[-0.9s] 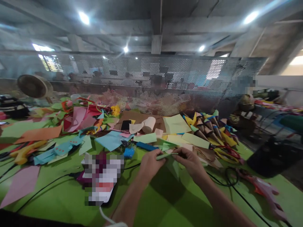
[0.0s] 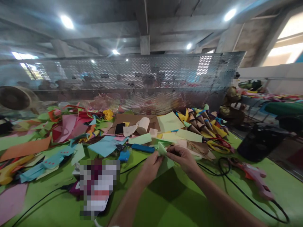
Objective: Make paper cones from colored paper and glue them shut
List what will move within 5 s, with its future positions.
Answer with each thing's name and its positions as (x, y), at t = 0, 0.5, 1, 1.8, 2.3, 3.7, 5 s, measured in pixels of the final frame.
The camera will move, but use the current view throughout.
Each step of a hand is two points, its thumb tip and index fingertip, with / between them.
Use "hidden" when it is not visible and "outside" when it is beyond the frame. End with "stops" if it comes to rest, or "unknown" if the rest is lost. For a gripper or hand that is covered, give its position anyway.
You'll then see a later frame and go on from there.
light green folded paper: (164, 156) (168, 165) (168, 164) (168, 164) (168, 162) hidden (168, 146)
left hand: (164, 155)/(168, 154) (165, 162)/(169, 161) (164, 162)/(168, 164) (165, 163)/(169, 163) (163, 162)/(165, 165) unknown
right hand: (166, 154)/(168, 155) (167, 155)/(169, 155) (168, 153)/(170, 153) (166, 156)/(168, 154) (167, 153)/(167, 150) (175, 146)/(175, 147) (173, 145)/(175, 149)

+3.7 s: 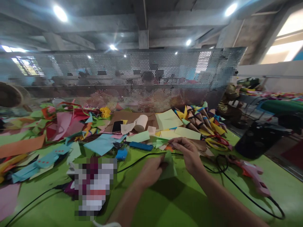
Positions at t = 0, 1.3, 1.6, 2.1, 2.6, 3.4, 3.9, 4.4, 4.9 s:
light green folded paper: hidden (167, 145) (168, 144) (156, 150) (157, 152) (161, 153) (159, 153) stops
right hand: (173, 144)/(173, 145) (171, 143)/(174, 147) (171, 144)/(176, 147) (169, 146)/(166, 147) (165, 152)/(165, 149) (173, 151)/(169, 149) (164, 152)/(164, 149) (166, 152)/(163, 151) (166, 151)/(165, 147)

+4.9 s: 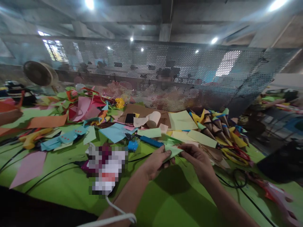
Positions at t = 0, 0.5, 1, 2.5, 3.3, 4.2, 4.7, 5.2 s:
light green folded paper: (172, 152) (173, 150) (172, 151) (172, 150) (173, 148) (175, 147) (182, 150) (178, 155)
left hand: (175, 150)/(175, 151) (176, 149)/(173, 151) (176, 149)/(174, 151) (176, 151)/(175, 149) (171, 149)/(168, 155) (172, 154)/(173, 159) (174, 155)/(173, 161) (174, 147)/(171, 154)
right hand: (180, 151)/(179, 147) (183, 151)/(183, 148) (182, 150)/(181, 153) (180, 150)/(180, 154) (177, 154)/(178, 155) (175, 154)/(175, 150) (182, 149)/(183, 149) (182, 150)/(182, 149)

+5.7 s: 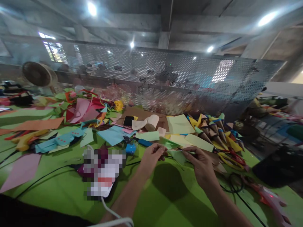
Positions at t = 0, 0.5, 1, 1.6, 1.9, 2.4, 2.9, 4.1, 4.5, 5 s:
light green folded paper: (177, 156) (176, 155) (174, 156) (175, 155) (175, 156) (175, 156) (176, 157) (184, 176) (183, 166) (187, 169)
left hand: (167, 146)/(166, 151) (167, 149)/(165, 152) (163, 145)/(161, 151) (170, 151)/(169, 161) (171, 152)/(173, 158) (170, 153)/(174, 159) (167, 152)/(167, 155) (175, 170)/(169, 180) (173, 165)/(169, 176) (176, 173)/(173, 182)

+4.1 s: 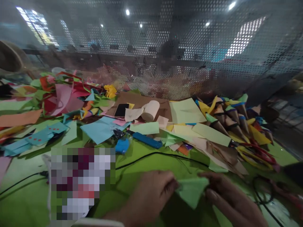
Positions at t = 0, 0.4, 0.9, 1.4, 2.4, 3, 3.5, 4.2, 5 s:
light green folded paper: (192, 190) (190, 175) (196, 181) (192, 177) (184, 172) (163, 148) (165, 149) (163, 147) (164, 146)
light green folded paper: (170, 140) (170, 140) (170, 140) (170, 140) (170, 140) (194, 139) (187, 172) (185, 172) (178, 156)
left hand: (178, 181)/(170, 194) (176, 174)/(169, 189) (180, 184)/(175, 196) (174, 179)/(168, 190) (172, 179)/(166, 191) (158, 157)/(158, 170) (161, 160)/(163, 170) (161, 160)/(165, 166) (163, 163)/(169, 160)

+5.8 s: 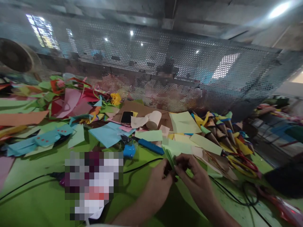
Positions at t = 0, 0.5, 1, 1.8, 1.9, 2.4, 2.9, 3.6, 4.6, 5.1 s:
light green folded paper: (169, 158) (173, 154) (178, 158) (182, 160) (182, 161) (188, 168) (185, 160) (181, 159) (168, 151) (174, 159)
light green folded paper: (172, 158) (176, 154) (182, 158) (186, 160) (186, 160) hidden hidden hidden (185, 152) (189, 155)
left hand: (178, 169)/(181, 166) (179, 172)/(179, 171) (174, 169)/(176, 174) (175, 168)/(175, 175) (174, 168)/(172, 178) (175, 168)/(169, 179) (173, 165)/(173, 176) (171, 161)/(169, 173) (170, 161)/(168, 158) (172, 168)/(167, 156)
right hand: (177, 166)/(177, 162) (180, 172)/(178, 166) (186, 162)/(185, 156) (185, 164)/(186, 165) (185, 164)/(186, 164) (189, 162)/(186, 160) (184, 165)/(183, 168) (184, 163)/(188, 173) (192, 155)/(193, 146) (192, 171)/(188, 171)

